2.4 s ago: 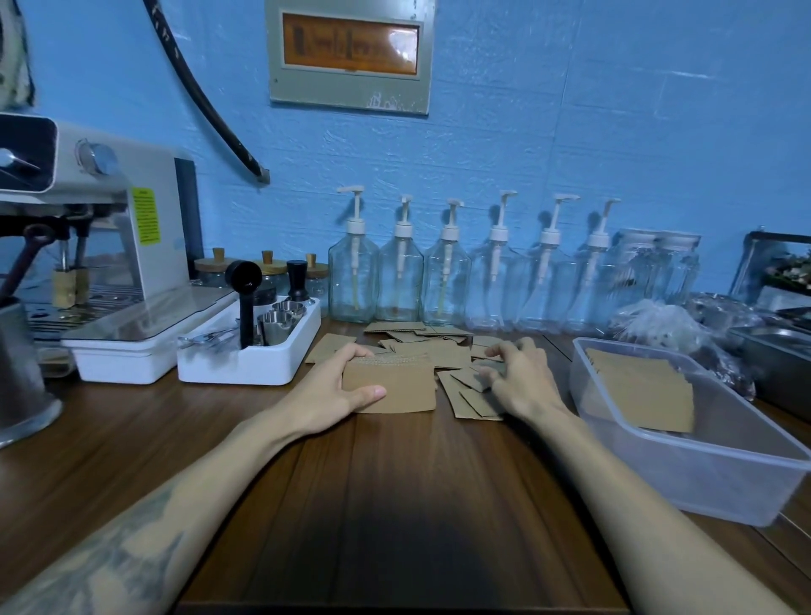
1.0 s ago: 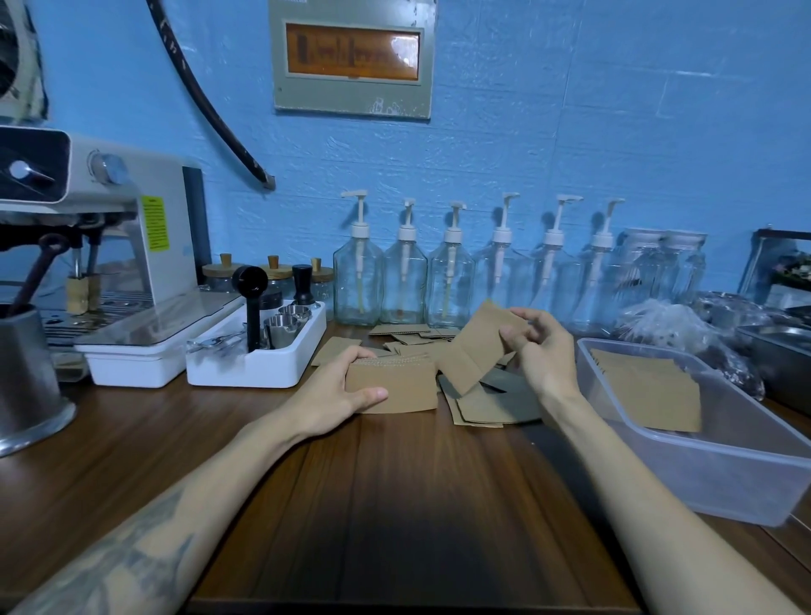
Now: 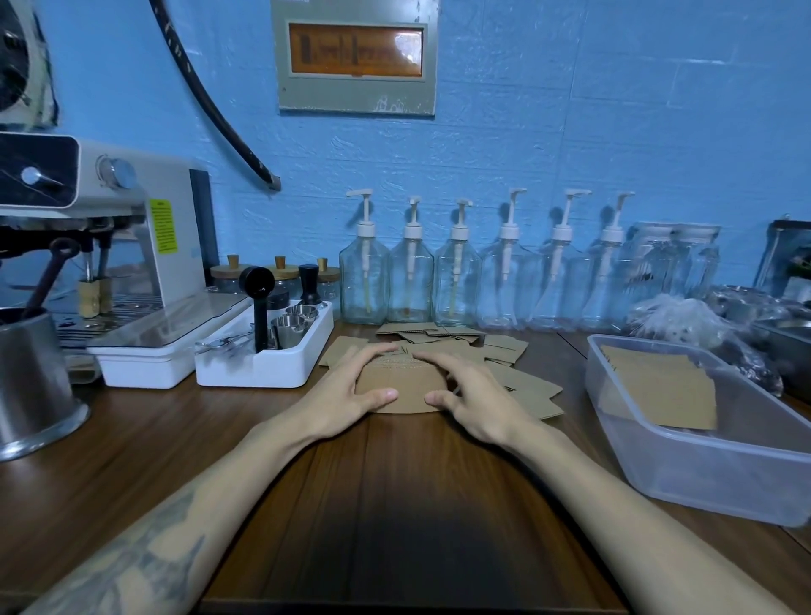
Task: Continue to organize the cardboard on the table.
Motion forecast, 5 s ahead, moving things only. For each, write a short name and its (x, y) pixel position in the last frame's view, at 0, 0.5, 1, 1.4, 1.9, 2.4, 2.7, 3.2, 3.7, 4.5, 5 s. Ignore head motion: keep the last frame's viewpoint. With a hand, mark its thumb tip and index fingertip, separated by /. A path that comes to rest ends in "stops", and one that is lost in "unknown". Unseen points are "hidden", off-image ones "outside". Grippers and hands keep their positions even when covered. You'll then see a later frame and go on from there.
brown cardboard sleeve: (486, 401) (486, 401) (482, 400) (429, 382) hidden hidden hidden hidden hidden hidden hidden
brown cardboard sleeve: hidden hidden (464, 401) (464, 401) (464, 401) (464, 401) (464, 401) (467, 375) (484, 349) (438, 364) hidden
left hand: (397, 390)/(400, 345) (396, 391)/(395, 355) (397, 392)/(396, 354) (409, 407)/(398, 353) (392, 390)/(393, 359) (394, 387)/(395, 357) (391, 385)/(393, 358) (381, 385)/(380, 354) (390, 390)/(387, 356) (402, 413)/(390, 355) (400, 397)/(394, 352)
right hand: (425, 391)/(413, 347) (483, 378)/(465, 357) (474, 403)/(469, 378) (447, 363)/(425, 347) (417, 392)/(440, 332) (419, 392)/(414, 351) (433, 373)/(436, 346) (456, 392)/(474, 358) (495, 372)/(497, 334) (446, 360)/(456, 325) (411, 392)/(432, 319)

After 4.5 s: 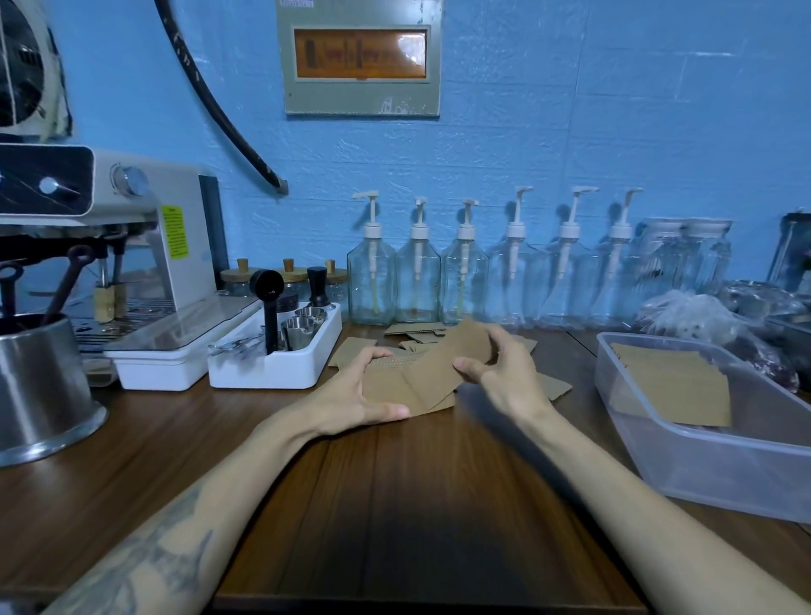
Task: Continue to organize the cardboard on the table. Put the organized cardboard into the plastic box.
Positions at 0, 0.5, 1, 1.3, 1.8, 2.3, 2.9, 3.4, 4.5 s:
stack of brown cardboard sleeves: (397, 385) (412, 387) (414, 387) (420, 389) (415, 387) (427, 385) (657, 337) (693, 404) (672, 411)
left hand: (412, 412)/(399, 355) (410, 397)/(403, 352) (409, 387)/(401, 354) (414, 398)/(409, 356) (414, 398)/(408, 359) (416, 416)/(404, 355) (569, 372)/(564, 358) (619, 378)/(625, 391) (606, 357)/(598, 368)
right hand: (454, 359)/(464, 324) (420, 391)/(440, 318) (425, 398)/(429, 353) (429, 400)/(429, 357) (412, 384)/(417, 351) (433, 383)/(432, 346) (663, 339)/(660, 305) (693, 407)/(689, 373) (670, 416)/(660, 362)

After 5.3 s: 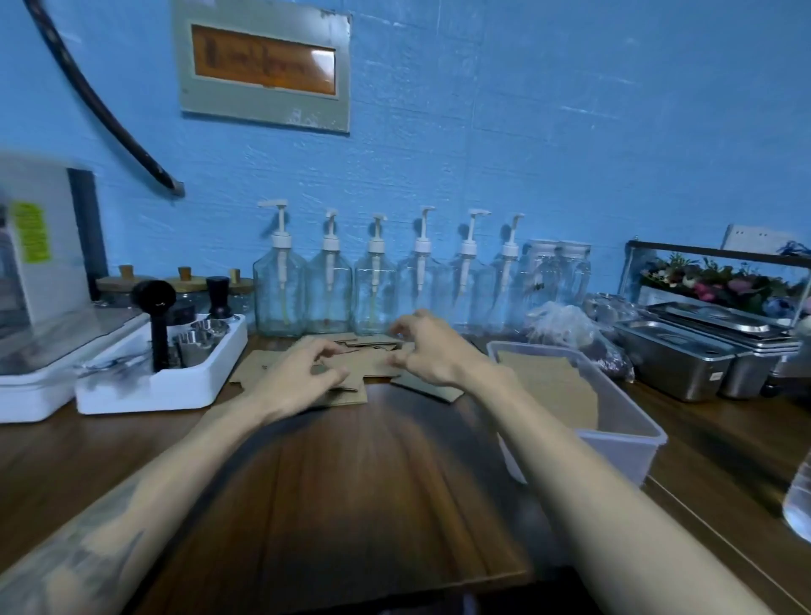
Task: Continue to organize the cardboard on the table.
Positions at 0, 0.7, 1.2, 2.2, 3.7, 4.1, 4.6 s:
bundle of brown cardboard sleeves: hidden (322, 372) (294, 365) (339, 364) (338, 360) (302, 360) (281, 349)
left hand: (349, 366)/(345, 347) (316, 382)/(315, 369) (263, 368)/(274, 350) (298, 375)/(298, 347) (334, 386)/(326, 358) (291, 363)/(286, 351) (266, 350)/(259, 336)
right hand: (382, 357)/(391, 330) (331, 388)/(341, 366) (287, 368)/(309, 351) (359, 358)/(343, 338) (363, 359)/(363, 354) (350, 385)/(353, 369) (345, 408)/(343, 360)

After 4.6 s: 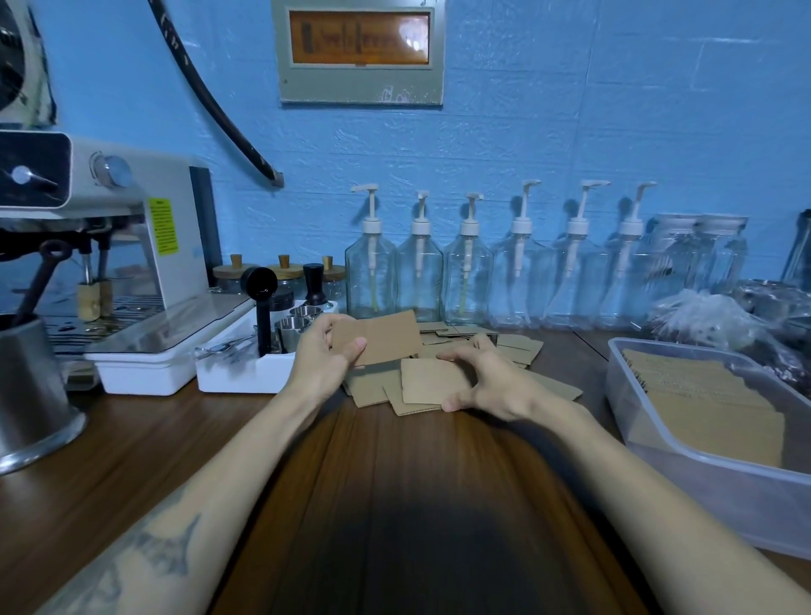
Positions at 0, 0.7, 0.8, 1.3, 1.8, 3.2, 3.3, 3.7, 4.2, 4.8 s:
bundle of brown cardboard sleeves: (376, 339) (392, 357) (392, 356) (411, 357) (380, 353) (412, 348) (411, 348) (412, 365) stops
brown cardboard sleeve: (433, 382) (453, 349) (443, 357) hidden hidden hidden hidden hidden hidden hidden
brown cardboard sleeve: (408, 404) (408, 404) (408, 404) (408, 404) (424, 398) hidden hidden hidden hidden hidden
brown cardboard sleeve: (553, 387) (553, 387) (553, 387) (553, 387) (553, 387) (553, 387) (553, 387) (553, 387) (553, 387) (513, 372)
left hand: (361, 339)/(355, 324) (379, 350)/(382, 337) (381, 347)/(385, 336) (398, 359)/(397, 335) (362, 345)/(370, 330) (397, 346)/(402, 325) (395, 345)/(400, 325) (392, 351)/(396, 339) stops
right hand: (441, 405)/(438, 352) (460, 362)/(478, 317) (453, 356)/(460, 340) (435, 344)/(444, 368) (419, 409)/(424, 371) (431, 349)/(451, 306) (429, 352)/(441, 301) (430, 374)/(436, 351) (475, 364)/(480, 338) (502, 388)/(525, 359)

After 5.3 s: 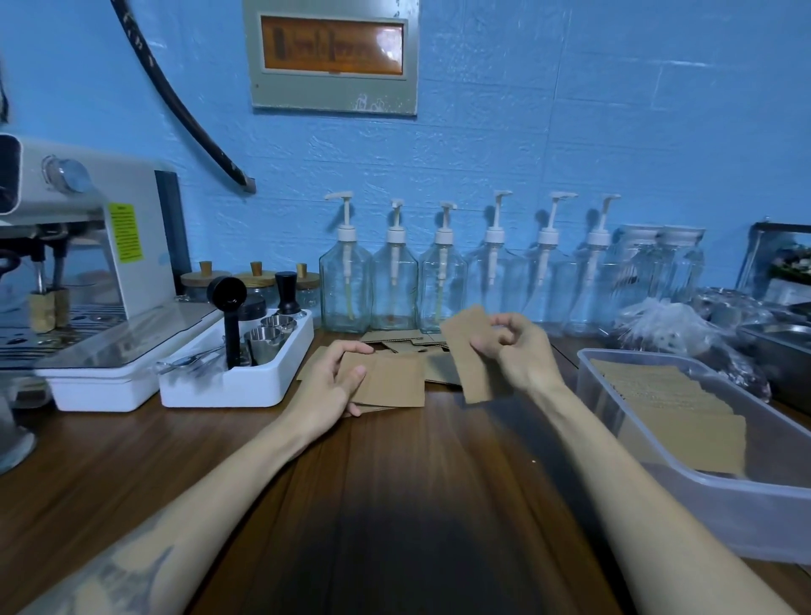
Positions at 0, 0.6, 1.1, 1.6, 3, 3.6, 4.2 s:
brown cardboard sleeve: (476, 354) (410, 377) hidden hidden hidden hidden hidden
brown cardboard sleeve: hidden hidden hidden hidden (445, 354) (412, 369) hidden
left hand: (361, 364)/(373, 351) (385, 376)/(380, 351) (374, 368)/(380, 348) (360, 364)/(362, 347) (368, 387)/(376, 353) (388, 403)/(378, 353) (376, 384)/(376, 355)
right hand: (474, 340)/(483, 326) (420, 374)/(446, 399) (409, 382)/(404, 344) (404, 387)/(404, 342) (464, 342)/(460, 341) (419, 364)/(435, 358) (406, 384)/(394, 344)

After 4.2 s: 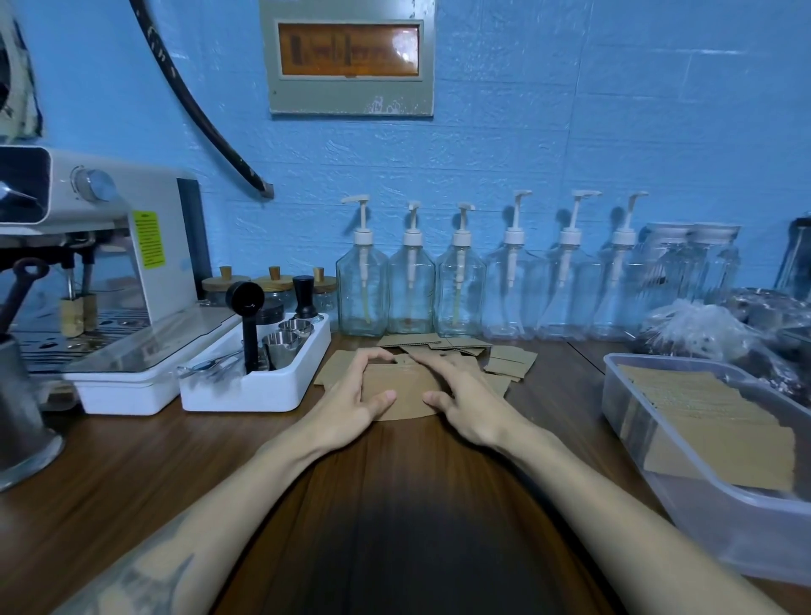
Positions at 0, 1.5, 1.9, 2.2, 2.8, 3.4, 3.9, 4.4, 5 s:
bundle of brown cardboard sleeves: (403, 391) (394, 379) (384, 382) (393, 384) (402, 387) (470, 389) (496, 390) (497, 382) (490, 380)
brown cardboard sleeve: hidden (465, 359) (438, 360) (417, 381) hidden hidden hidden hidden hidden
left hand: (393, 389)/(394, 360) (379, 383)/(384, 353) (387, 368)/(393, 352) (396, 394)/(393, 354) (393, 389)/(395, 356) (424, 387)/(414, 348) (475, 388)/(461, 345) (403, 391)/(394, 370) (406, 414)/(398, 376)
right hand: (424, 390)/(412, 349) (483, 350)/(479, 346) (441, 371)/(461, 315) (421, 377)/(431, 383) (417, 385)/(410, 352) (499, 398)/(477, 364) (506, 397)/(495, 367) (519, 387)/(502, 360) (509, 387)/(496, 354)

